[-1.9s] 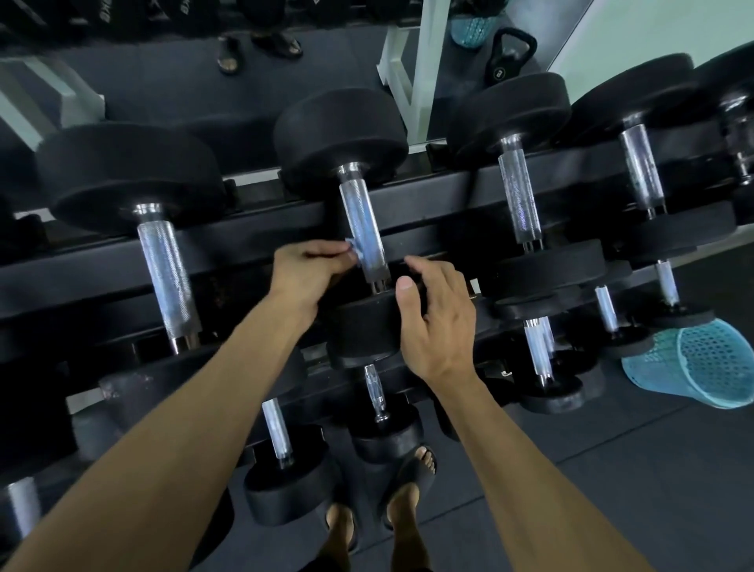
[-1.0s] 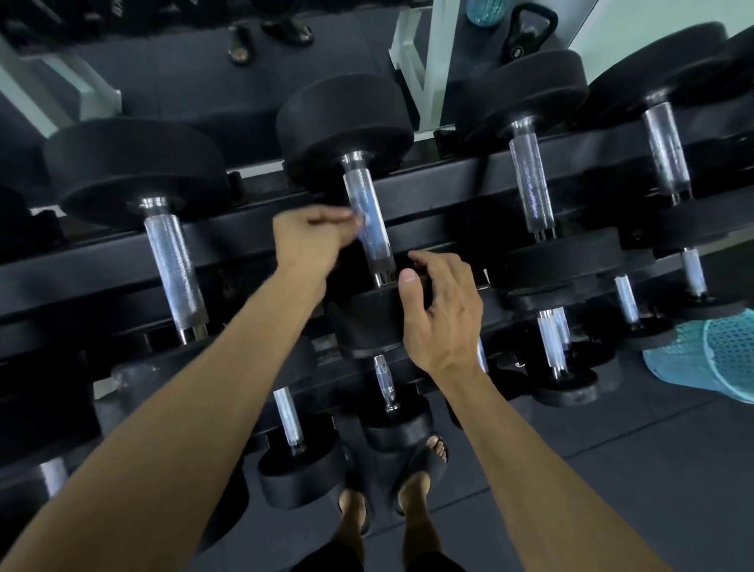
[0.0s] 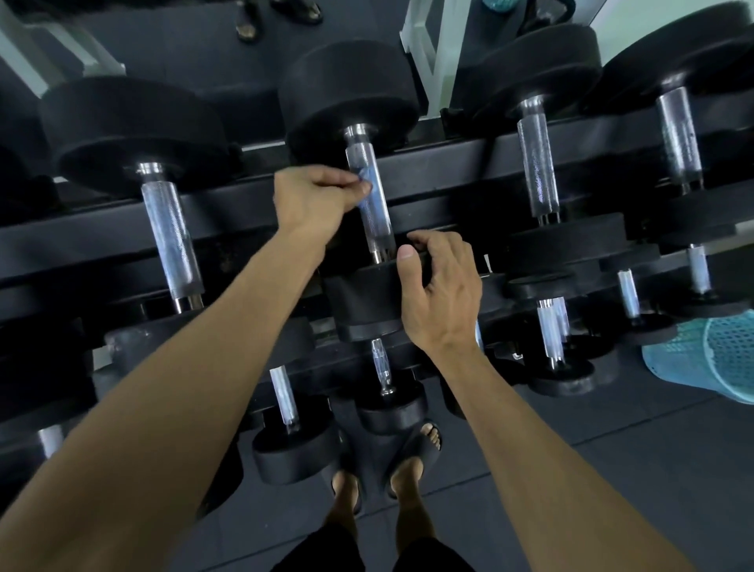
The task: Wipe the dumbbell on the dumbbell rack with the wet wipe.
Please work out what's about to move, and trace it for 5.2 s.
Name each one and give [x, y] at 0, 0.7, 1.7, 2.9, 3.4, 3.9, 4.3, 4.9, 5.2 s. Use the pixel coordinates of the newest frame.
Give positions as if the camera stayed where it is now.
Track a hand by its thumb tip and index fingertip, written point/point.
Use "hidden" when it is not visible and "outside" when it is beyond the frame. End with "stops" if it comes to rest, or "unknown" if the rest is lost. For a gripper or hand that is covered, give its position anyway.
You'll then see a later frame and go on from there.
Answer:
crumpled bluish wet wipe: [363, 180] [377, 233] [358, 202] [357, 171] [353, 199] [367, 236] [371, 251] [357, 209] [350, 186]
left hand: [372, 189]/[358, 181] [385, 229]/[372, 221] [380, 206]/[369, 197] [370, 163]/[384, 156] [363, 185]/[381, 187] [380, 214]/[396, 216] [387, 226]/[398, 227] [382, 185]/[393, 192] [377, 174]/[383, 184]
right hand: [408, 243]/[408, 238] [422, 243]/[414, 234] [439, 241]/[428, 225] [437, 240]/[422, 227] [436, 243]/[421, 228] [436, 248]/[425, 227] [434, 249]/[432, 226] [427, 249]/[433, 226] [427, 248]/[434, 226]

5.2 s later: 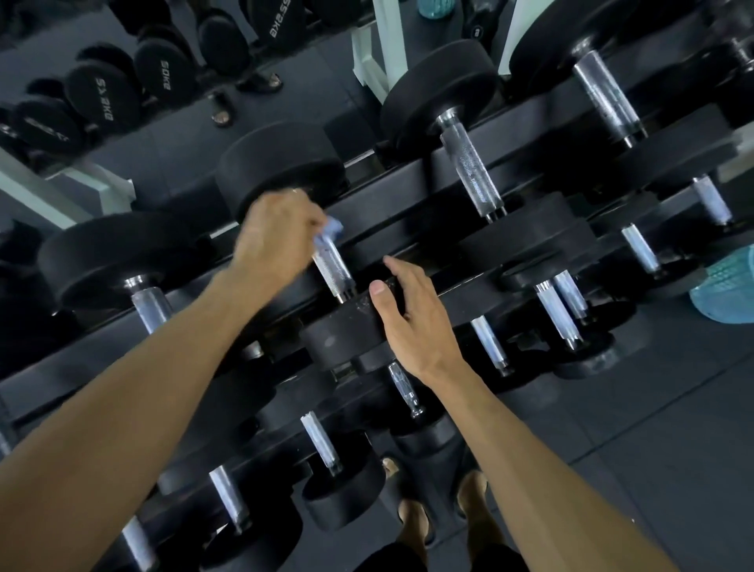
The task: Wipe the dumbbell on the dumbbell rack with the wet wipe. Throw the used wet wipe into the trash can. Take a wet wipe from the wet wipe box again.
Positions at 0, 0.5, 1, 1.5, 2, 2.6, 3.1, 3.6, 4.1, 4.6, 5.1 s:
crumpled bluish wet wipe: [330, 229] [351, 273] [472, 269] [673, 276] outside outside outside hidden hidden hidden hidden
left hand: [319, 226]/[328, 233] [336, 277]/[346, 268] [486, 319]/[487, 312] outside outside outside outside outside unknown
right hand: [375, 280]/[386, 255] [373, 285]/[386, 253] [515, 308]/[510, 304] outside outside outside outside outside unknown

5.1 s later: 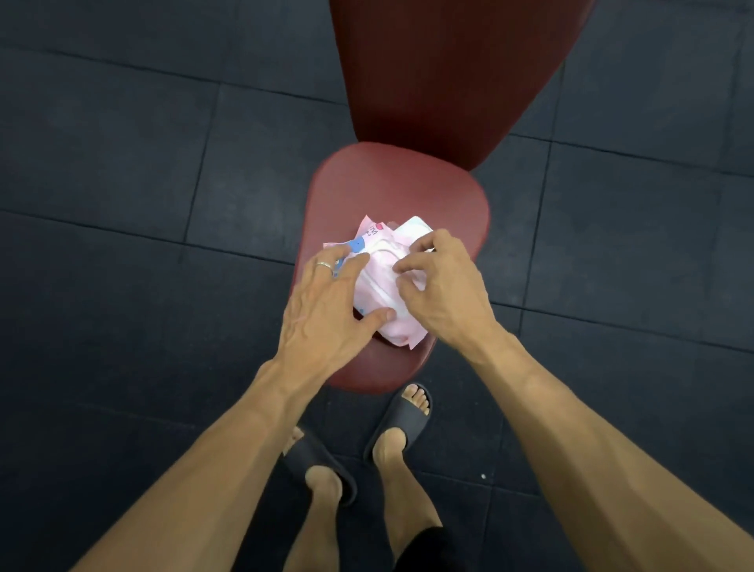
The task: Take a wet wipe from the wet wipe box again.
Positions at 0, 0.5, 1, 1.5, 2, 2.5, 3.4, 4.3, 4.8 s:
white wet wipe: hidden hidden hidden [393, 262] [386, 264] [394, 251] [359, 245] outside outside
left hand: [390, 310]/[362, 252] [383, 316]/[356, 272] [381, 301]/[355, 248] [382, 298]/[358, 244] [384, 297]/[362, 234] [384, 295]/[368, 233] [344, 244]/[350, 239] outside outside
right hand: [404, 276]/[395, 266] [395, 271]/[394, 277] [385, 280]/[384, 268] [411, 256]/[402, 260] [387, 263]/[387, 264] [410, 245]/[403, 230] [344, 215]/[354, 214] outside outside

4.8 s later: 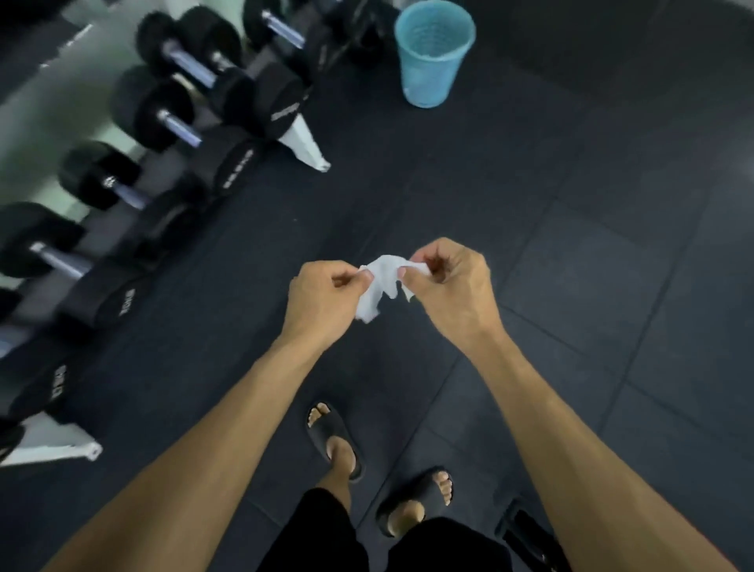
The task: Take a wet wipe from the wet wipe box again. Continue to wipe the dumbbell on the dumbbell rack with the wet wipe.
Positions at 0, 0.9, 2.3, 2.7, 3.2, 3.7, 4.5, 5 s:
white wet wipe: [384, 278] [75, 79] outside outside outside outside outside outside
left hand: [366, 273]/[369, 290] [79, 83]/[63, 63] outside outside outside outside outside outside
right hand: [404, 271]/[410, 273] [91, 76]/[77, 72] outside outside outside outside outside outside

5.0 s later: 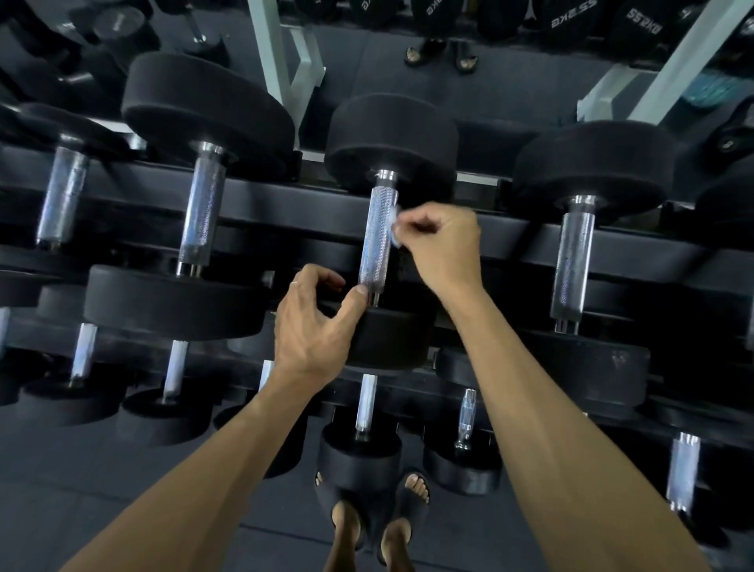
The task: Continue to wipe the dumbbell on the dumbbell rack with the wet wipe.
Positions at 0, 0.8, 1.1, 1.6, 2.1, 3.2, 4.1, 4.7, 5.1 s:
white wet wipe: [396, 231] [399, 221] [385, 277] [392, 265] [400, 214] [394, 259] [360, 285] [364, 213] [361, 213]
right hand: [393, 230]/[390, 222] [395, 221]/[395, 208] [385, 286]/[385, 279] [392, 268]/[389, 260] [399, 216]/[395, 204] [394, 265]/[389, 240] [432, 206]/[369, 286] [461, 181]/[372, 214] [456, 180]/[364, 215]

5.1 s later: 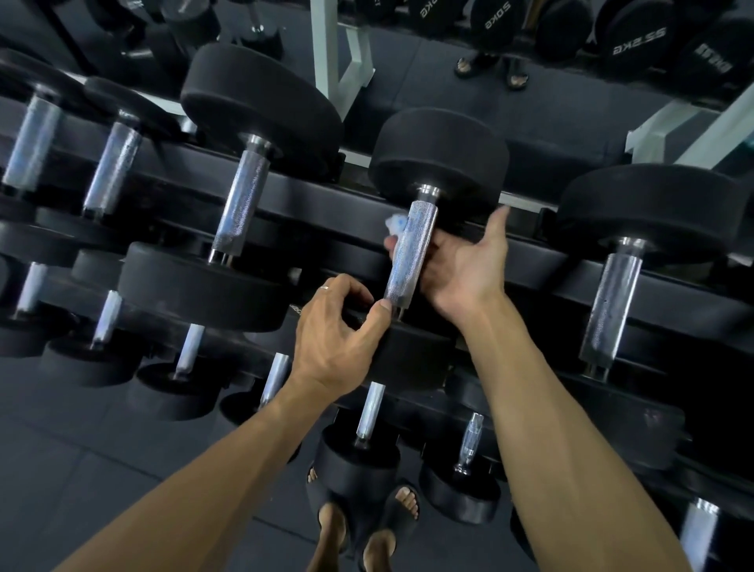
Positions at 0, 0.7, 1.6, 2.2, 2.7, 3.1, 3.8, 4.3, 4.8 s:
white wet wipe: [397, 224] [396, 231] [414, 288] [406, 219] [403, 240] [407, 227] [415, 204] [386, 288] [398, 259]
left hand: [385, 301]/[372, 306] [384, 301]/[373, 307] [408, 295]/[411, 272] [405, 233]/[406, 223] [402, 259]/[403, 247] [395, 273]/[410, 251] [411, 229]/[418, 209] [391, 293]/[396, 280] [396, 281]/[400, 260]
right hand: [499, 204]/[399, 227] [449, 230]/[405, 231] [426, 290]/[428, 276] [445, 314]/[427, 303] [448, 321]/[424, 304] [447, 319]/[425, 304] [415, 304]/[424, 303] [420, 307]/[420, 307] [420, 310]/[416, 311]

